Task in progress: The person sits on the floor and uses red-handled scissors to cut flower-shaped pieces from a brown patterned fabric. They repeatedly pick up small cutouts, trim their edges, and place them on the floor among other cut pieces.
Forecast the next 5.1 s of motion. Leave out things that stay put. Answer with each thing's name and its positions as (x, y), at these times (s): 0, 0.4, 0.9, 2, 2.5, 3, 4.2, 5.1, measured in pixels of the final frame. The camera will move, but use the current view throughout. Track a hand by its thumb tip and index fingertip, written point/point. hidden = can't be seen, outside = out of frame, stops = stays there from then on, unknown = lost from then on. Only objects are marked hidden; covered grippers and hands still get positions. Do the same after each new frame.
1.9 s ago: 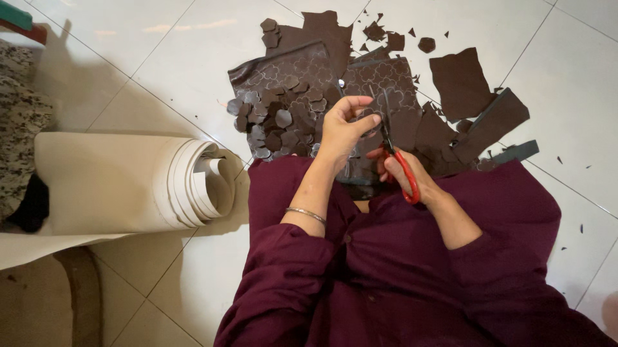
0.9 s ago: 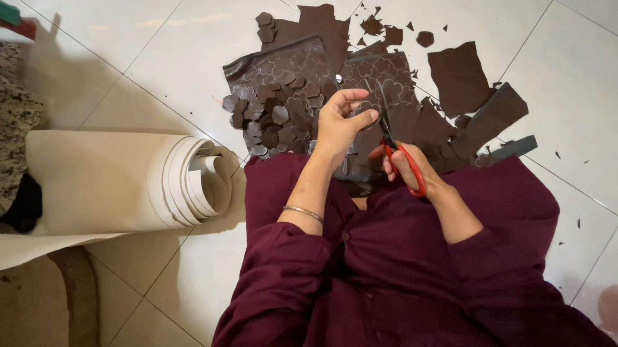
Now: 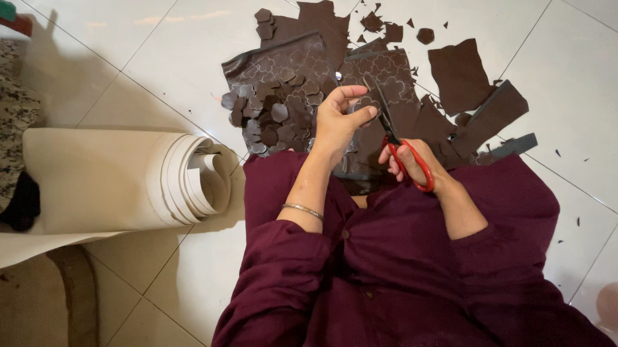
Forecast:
red-handled scissors: (393, 138) (394, 137) (397, 138) (392, 135) (412, 80) (415, 103) (417, 118) (482, 88)
brown flower-shaped cutout: (367, 107) (364, 106) (361, 103) (362, 100) (380, 28) (386, 61) (383, 71) (398, 87)
left hand: (373, 109)/(365, 91) (372, 108)/(364, 90) (367, 109)/(359, 88) (369, 105)/(363, 85) (388, 34)/(384, 3) (392, 63)/(383, 41) (394, 73)/(381, 49) (403, 91)/(410, 53)
right hand: (406, 147)/(386, 163) (408, 146)/(391, 164) (405, 145)/(396, 166) (413, 139)/(377, 160) (440, 90)/(398, 121) (435, 131)/(386, 114) (452, 142)/(404, 153) (433, 114)/(425, 97)

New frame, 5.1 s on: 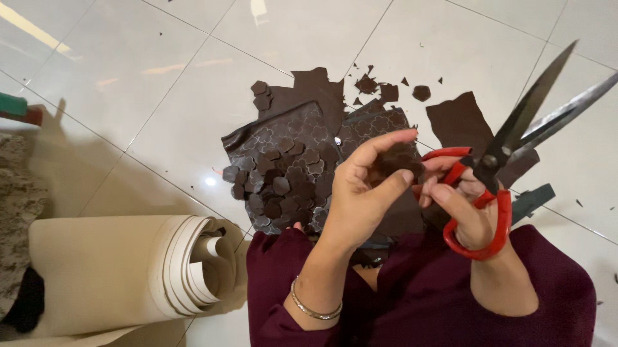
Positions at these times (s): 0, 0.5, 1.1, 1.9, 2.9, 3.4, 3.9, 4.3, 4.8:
red-handled scissors: (490, 162) (458, 161) (417, 183) (423, 184) (425, 187) (428, 186) (430, 186) (428, 186) (420, 183)
brown flower-shaped cutout: (401, 166) (397, 155) (388, 152) (391, 153) (390, 158) (391, 158) (389, 159) (389, 160) (383, 155)
left hand: (406, 176)/(410, 139) (397, 159)/(396, 148) (396, 155)/(390, 140) (398, 158)/(392, 140) (400, 161)/(387, 139) (399, 161)/(386, 140) (397, 164)/(380, 143) (399, 163)/(383, 143) (391, 156)/(375, 139)
right hand: (440, 188)/(430, 169) (432, 191)/(416, 173) (431, 225)/(393, 191) (450, 223)/(407, 206) (466, 218)/(401, 210) (481, 222)/(425, 214) (486, 225)/(429, 218) (482, 222)/(423, 219) (464, 218)/(414, 214)

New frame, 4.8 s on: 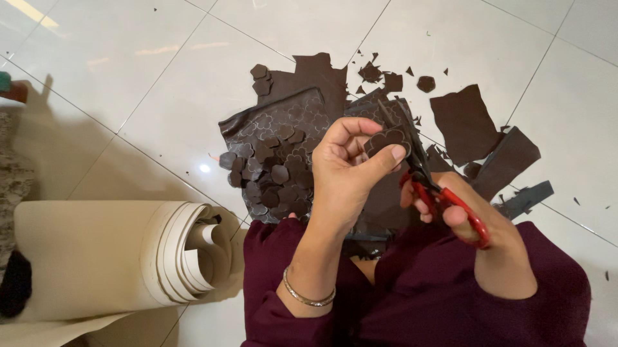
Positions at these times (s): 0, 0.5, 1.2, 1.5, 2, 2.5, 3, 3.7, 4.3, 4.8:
red-handled scissors: (423, 175) (421, 173) (430, 176) (437, 175) (452, 137) (470, 135) (417, 153) (404, 165) (411, 163) (421, 164)
brown flower-shaped cutout: (388, 145) (386, 143) (379, 150) (375, 148) (393, 141) (413, 165) (374, 129) (376, 129) (380, 133) (383, 133)
left hand: (397, 146)/(381, 128) (394, 146)/(379, 128) (389, 156)/(378, 130) (382, 154)/(373, 134) (394, 149)/(383, 132) (412, 170)/(412, 157) (378, 133)/(361, 114) (382, 135)/(364, 114) (384, 137)/(365, 119) (387, 144)/(382, 126)
right hand: (469, 211)/(415, 207) (451, 199)/(416, 205) (484, 214)/(445, 210) (476, 208)/(444, 206) (418, 163)/(418, 157) (430, 157)/(430, 153) (411, 179)/(392, 166) (412, 190)/(381, 186) (430, 186)/(398, 194) (433, 189)/(399, 181)

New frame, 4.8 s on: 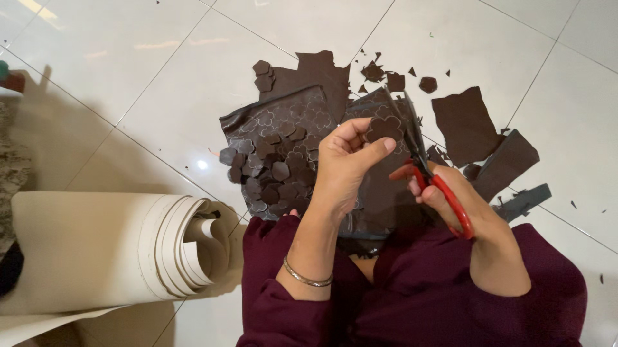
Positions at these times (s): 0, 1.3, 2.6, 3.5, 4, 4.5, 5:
red-handled scissors: (422, 164) (409, 165) (451, 138) (507, 129) (488, 130) (437, 134) (436, 134)
brown flower-shaped cutout: (385, 132) (384, 134) (401, 150) hidden hidden hidden hidden
brown flower-shaped cutout: hidden hidden hidden hidden (353, 150) (386, 139) (380, 133)
left hand: (389, 143)/(385, 125) (391, 137)/(382, 130) (397, 150)/(404, 138) (349, 156)/(354, 135) (347, 141)/(350, 128) (386, 139)/(389, 101) (383, 135)/(380, 131)
right hand: (434, 189)/(399, 180) (432, 197)/(401, 199) (420, 158)/(416, 156) (476, 138)/(457, 138) (457, 140)/(440, 143) (411, 151)/(410, 150) (413, 148)/(409, 150)

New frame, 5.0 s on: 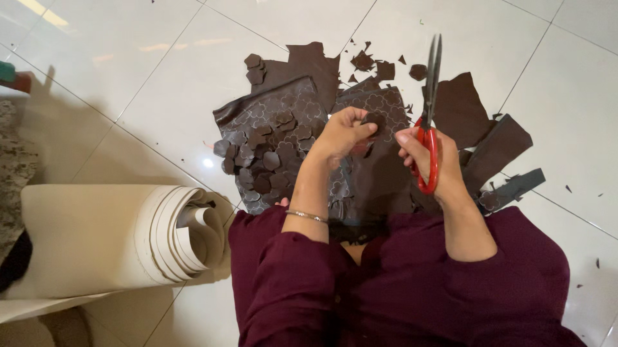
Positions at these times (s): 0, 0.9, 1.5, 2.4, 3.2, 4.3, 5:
red-handled scissors: (426, 121) (432, 170) (432, 170) (449, 137) (441, 134) (411, 133) (423, 133)
brown flower-shaped cutout: (373, 123) (391, 133) (392, 140) (290, 125) (244, 95) (244, 95) (233, 110)
brown flower-shaped cutout: hidden hidden hidden hidden hidden (391, 134) (404, 144)
left hand: (374, 125)/(371, 120) (396, 141)/(393, 130) (399, 144)/(396, 135) (283, 131)/(289, 121) (368, 144)/(370, 137) (381, 131)/(380, 125) (263, 115)/(258, 102)
right hand: (403, 136)/(400, 138) (449, 199)/(401, 174) (468, 200)/(425, 201) (461, 149)/(431, 168) (437, 140)/(424, 161) (392, 150)/(397, 145) (404, 149)/(409, 150)

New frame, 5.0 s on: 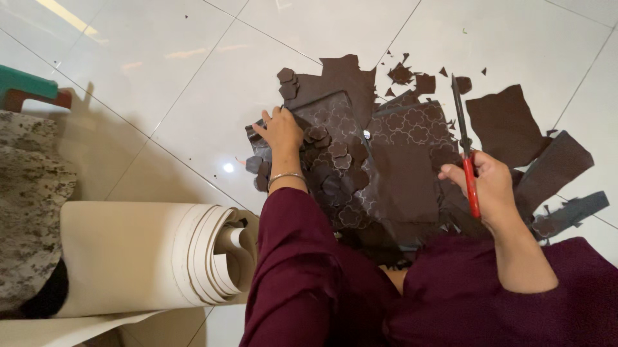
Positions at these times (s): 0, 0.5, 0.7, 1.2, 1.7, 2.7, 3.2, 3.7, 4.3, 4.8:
red-handled scissors: (466, 149) (478, 149) (484, 154) (480, 155) (438, 159) (437, 166) (437, 167) (438, 166) (448, 163) (448, 169)
brown flower-shaped cutout: (444, 160) (449, 156) (451, 160) (432, 153) (401, 125) (412, 131) (410, 129) (409, 130) (402, 130) (415, 136)
left hand: (292, 126)/(286, 114) (380, 122)/(367, 119) (448, 170)/(441, 158) (434, 157)/(428, 155) (407, 129)/(396, 117) (421, 138)/(407, 124) (418, 137)/(406, 121) (418, 136)/(405, 121) (412, 135)/(400, 122) (423, 140)/(419, 140)
right hand: (444, 166)/(450, 167) (446, 168)/(458, 174) (454, 175)/(454, 173) (450, 169)/(450, 165) (428, 175)/(418, 169) (448, 184)/(427, 194) (454, 185)/(437, 198) (453, 187)/(440, 200) (454, 176)/(442, 194) (447, 185)/(427, 185)

